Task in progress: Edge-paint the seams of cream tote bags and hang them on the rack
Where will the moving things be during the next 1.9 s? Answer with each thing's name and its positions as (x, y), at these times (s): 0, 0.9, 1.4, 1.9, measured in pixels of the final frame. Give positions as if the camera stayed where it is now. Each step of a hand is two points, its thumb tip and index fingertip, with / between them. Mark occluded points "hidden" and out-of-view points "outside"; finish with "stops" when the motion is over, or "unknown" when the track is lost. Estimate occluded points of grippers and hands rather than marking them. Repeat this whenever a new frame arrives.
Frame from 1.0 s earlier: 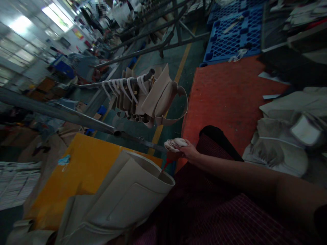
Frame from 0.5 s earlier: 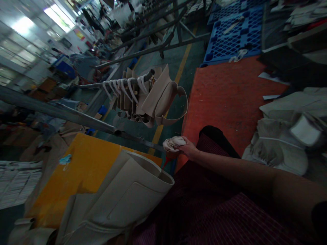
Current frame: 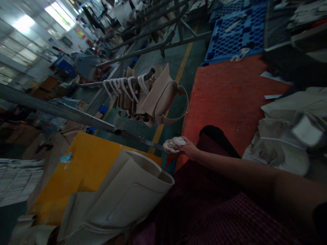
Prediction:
cream tote bag: (130, 193) hidden hidden (124, 200)
red-nozzled squeeze bottle with rag: (173, 150) (174, 152) (183, 154) (175, 150)
right hand: (171, 148)/(176, 140) (173, 151)/(177, 142) (183, 154)/(184, 145) (176, 148)/(173, 146)

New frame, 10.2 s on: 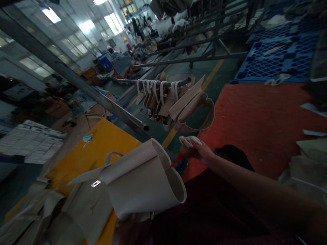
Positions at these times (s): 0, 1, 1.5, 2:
cream tote bag: (141, 182) (141, 182) (136, 173) hidden
left hand: (141, 207)/(136, 205) (139, 207)/(135, 206) (129, 199)/(119, 199) unknown
right hand: (187, 143)/(190, 140) (188, 145)/(193, 141) (193, 147)/(197, 140) (189, 150)/(195, 140)

